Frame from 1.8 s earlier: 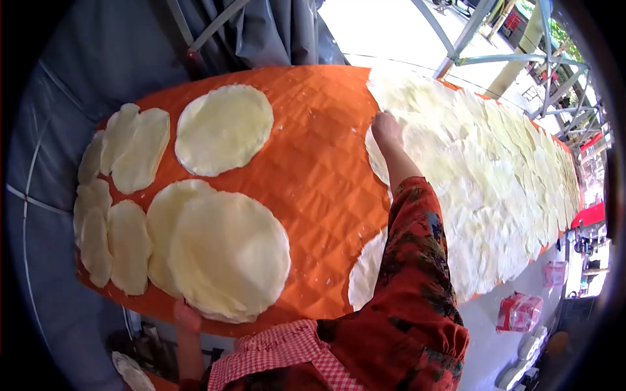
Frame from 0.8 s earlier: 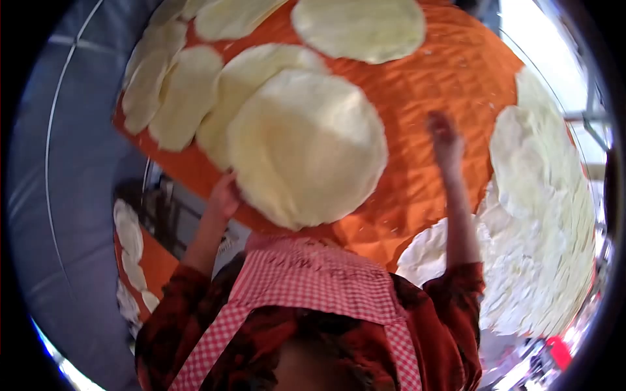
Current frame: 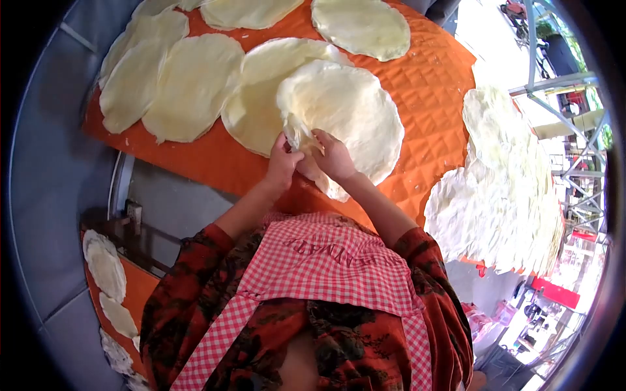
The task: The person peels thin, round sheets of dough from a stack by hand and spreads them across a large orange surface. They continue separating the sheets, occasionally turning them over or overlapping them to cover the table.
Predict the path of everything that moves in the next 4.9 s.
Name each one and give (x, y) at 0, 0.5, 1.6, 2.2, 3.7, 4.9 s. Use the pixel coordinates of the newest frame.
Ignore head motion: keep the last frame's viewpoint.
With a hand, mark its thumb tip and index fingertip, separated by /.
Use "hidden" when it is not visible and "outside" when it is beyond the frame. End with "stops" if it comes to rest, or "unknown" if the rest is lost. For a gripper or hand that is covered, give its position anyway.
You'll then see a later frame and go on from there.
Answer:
stack of round dough sheets: (342, 125) (310, 126) (332, 126) hidden (305, 130) (258, 129)
thin round dough sheet: (342, 123) (390, 109) (449, 148) (449, 148) hidden hidden
thin round dough sheet: hidden hidden (328, 124) (346, 123) (447, 139) (447, 139)
thin round dough sheet: hidden hidden hidden hidden (303, 131) (359, 122)
left hand: (306, 152)/(300, 131) (275, 132)/(271, 122) (286, 152)/(283, 124) (287, 127)/(298, 118) (265, 152)/(271, 140) (209, 134)/(211, 129)
right hand: (316, 146)/(316, 133) (419, 108)/(414, 105) (307, 154)/(310, 138) (337, 81)/(330, 73) (289, 152)/(290, 151) (415, 141)/(410, 145)

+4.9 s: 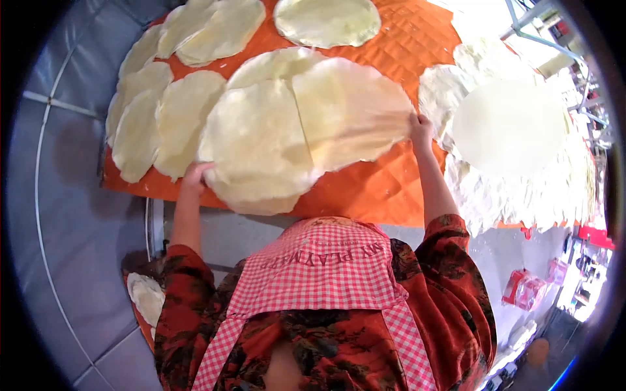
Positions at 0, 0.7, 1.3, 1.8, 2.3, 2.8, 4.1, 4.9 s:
stack of round dough sheets: (256, 147) (268, 149) (266, 151) (251, 155) (244, 151) (257, 140) (252, 173) (247, 172)
thin round dough sheet: (350, 112) (439, 179) (446, 189) (435, 188) (433, 182) stops
thin round dough sheet: hidden (269, 148) (265, 152) (242, 159) (230, 156) (249, 143) (293, 138) (360, 107)
left hand: (212, 163)/(215, 157) (203, 180)/(216, 176) (210, 193)/(218, 184) (221, 203)/(219, 180) (220, 192)/(221, 177) (236, 179)/(235, 170) (232, 209)/(233, 198) (199, 192)/(201, 185)
right hand: (411, 114)/(408, 119) (472, 196)/(470, 201) (475, 226)/(484, 221) (391, 174)/(396, 171) (242, 197)/(243, 175) (243, 180)/(246, 179) (331, 173)/(337, 174) (395, 45)/(399, 52)

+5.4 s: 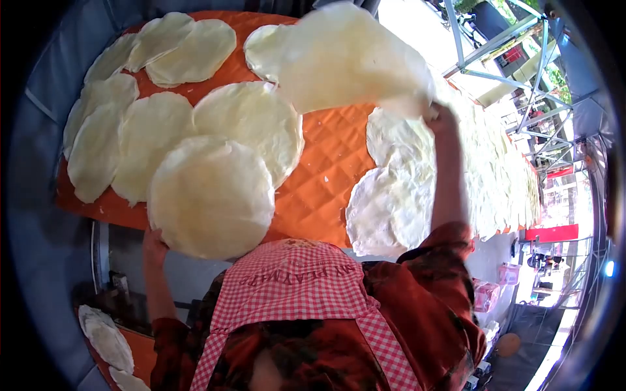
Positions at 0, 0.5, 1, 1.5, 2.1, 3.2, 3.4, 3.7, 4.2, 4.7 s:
stack of round dough sheets: (211, 197) (209, 200) (163, 131) (241, 92) (224, 146) (211, 156) (212, 158) (211, 158) (205, 149) (201, 146)
thin round dough sheet: (350, 61) (365, 128) (380, 92) (409, 47) (387, 54) (387, 54) (387, 54) (387, 54) hidden hidden
thin round dough sheet: (211, 197) (206, 201) (155, 138) (231, 99) (222, 152) (315, 77) (345, 92) (368, 83) (375, 84) (375, 84)
thin round dough sheet: hidden hidden hidden hidden hidden (213, 148) (221, 144) (227, 139) (202, 143) (202, 146)
left hand: (159, 228)/(160, 213) (158, 226)/(158, 211) (138, 143)/(136, 122) (190, 89)/(186, 75) (191, 178)/(194, 172) (169, 197)/(168, 190) (175, 203)/(171, 195) (183, 211)/(174, 196) (165, 187)/(178, 177) (152, 171)/(166, 167)
right hand: (429, 96)/(420, 92) (403, 129)/(401, 125) (411, 65)/(407, 65) (419, 71)/(420, 68) (221, 172)/(214, 147) (375, 69)/(371, 71) (386, 93)/(382, 93) (415, 73)/(411, 67) (238, 157)/(234, 143) (183, 181)/(185, 172)

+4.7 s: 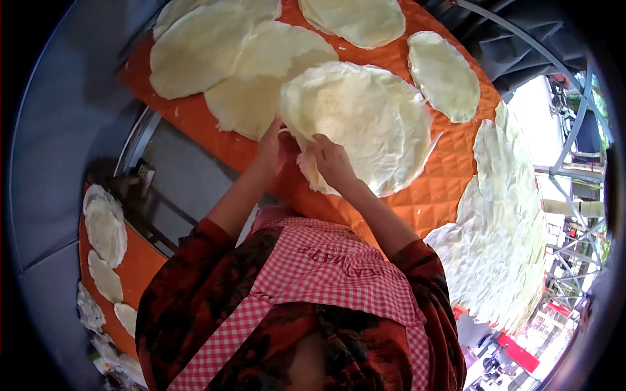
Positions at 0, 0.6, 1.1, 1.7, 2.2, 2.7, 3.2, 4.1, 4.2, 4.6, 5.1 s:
stack of round dough sheets: (352, 127) (318, 116) hidden hidden hidden hidden hidden hidden hidden hidden hidden
thin round dough sheet: (352, 127) (413, 125) (441, 153) (483, 100) stops
thin round dough sheet: hidden hidden (317, 118) (338, 124) (412, 139) (419, 243) (411, 246) stops
stack of round dough sheets: (411, 135) (411, 135) (411, 135) (411, 135) (411, 135) (411, 135) (376, 134) (326, 116) (327, 116) (332, 116) (342, 121)
thin round dough sheet: hidden hidden hidden hidden hidden hidden hidden (323, 115) (324, 115) (331, 114) (342, 120)
left hand: (281, 117)/(298, 121) (265, 108)/(265, 108) (261, 134)/(261, 122) (291, 133)/(288, 121) (348, 110)/(365, 104) (302, 179)/(303, 177) (269, 186)/(271, 184) (268, 83)/(289, 92) (270, 81)/(290, 91) (284, 89)/(299, 90) (299, 108)/(307, 92)
right hand: (313, 149)/(315, 138) (482, 161)/(478, 157) (497, 167)/(497, 161) (488, 137)/(497, 138) (431, 166)/(436, 148) (428, 278)/(438, 282) (401, 180)/(396, 183) (269, 109)/(295, 101) (268, 108)/(298, 96) (292, 103)/(302, 99) (315, 109)/(311, 108)

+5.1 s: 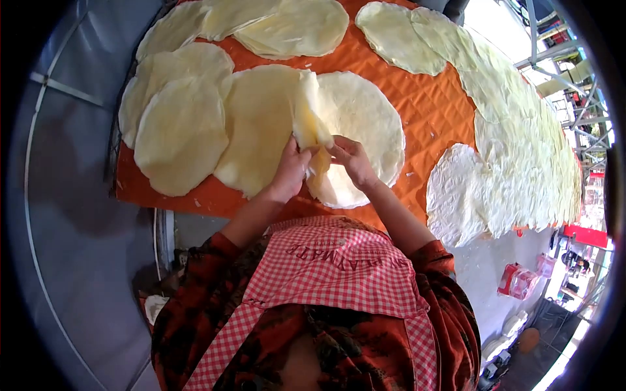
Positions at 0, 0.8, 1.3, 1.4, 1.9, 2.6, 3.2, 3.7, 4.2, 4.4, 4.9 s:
stack of round dough sheets: (352, 137) (358, 135) (307, 132) (304, 137) (315, 133) (309, 135) (314, 138) (320, 141) (265, 162) (266, 171) hidden
thin round dough sheet: (352, 137) (356, 135) (439, 118) (450, 128) stops
thin round dough sheet: hidden hidden hidden hidden (317, 133) (313, 133) (318, 136) (322, 138) (398, 183) (392, 181) (392, 181)
thin round dough sheet: hidden hidden hidden hidden hidden hidden hidden hidden (265, 158) (263, 166) (315, 158)
left hand: (313, 148)/(310, 129) (318, 145)/(315, 132) (256, 146)/(254, 137) (250, 144)/(254, 136) (274, 139)/(274, 130) (278, 146)/(276, 145) (284, 152)/(278, 147) (272, 144)/(272, 136) (208, 164)/(209, 154) (217, 168)/(219, 158) (258, 124)/(268, 124)
right hand: (330, 144)/(323, 143) (329, 141)/(331, 139) (493, 132)/(495, 132) (491, 135)/(501, 134) (281, 146)/(284, 135) (283, 174)/(292, 152) (286, 133)/(285, 139) (301, 131)/(301, 133) (446, 210)/(447, 206) (434, 210)/(448, 200) (304, 115)/(304, 112)

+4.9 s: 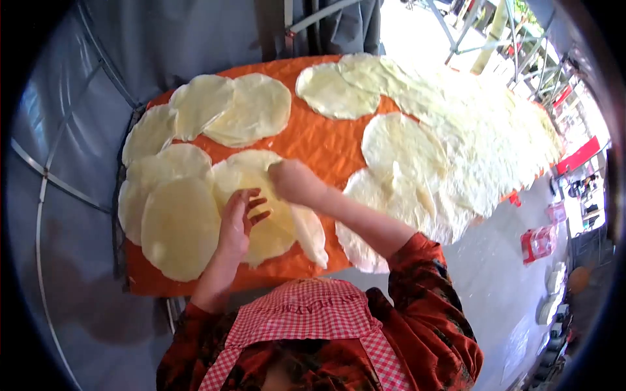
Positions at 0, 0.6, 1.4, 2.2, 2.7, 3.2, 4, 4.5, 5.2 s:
thin round dough sheet: (298, 217) (313, 54) (320, 65) (305, 71) stops
stack of round dough sheets: (249, 195) (249, 195) (249, 195) (255, 194) (223, 196) (221, 195) (226, 205) (236, 200) (210, 204)
thin round dough sheet: hidden hidden hidden (215, 185) (186, 193) (182, 193) (263, 151) (356, 98) (273, 122)
left hand: (246, 195)/(253, 194) (243, 200)/(243, 202) (232, 198)/(232, 199) (217, 207)/(238, 202) (185, 215)/(201, 202) (205, 223)/(209, 208) (191, 233)/(194, 225) (190, 241)/(198, 233) (195, 223)/(195, 219)
right hand: (276, 181)/(275, 179) (343, 79)/(345, 81) (351, 63)/(354, 58) (256, 250)/(249, 223) (226, 238)/(222, 211) (234, 209)/(230, 205) (305, 132)/(306, 133) (398, 85)/(419, 80) (208, 231)/(207, 225)

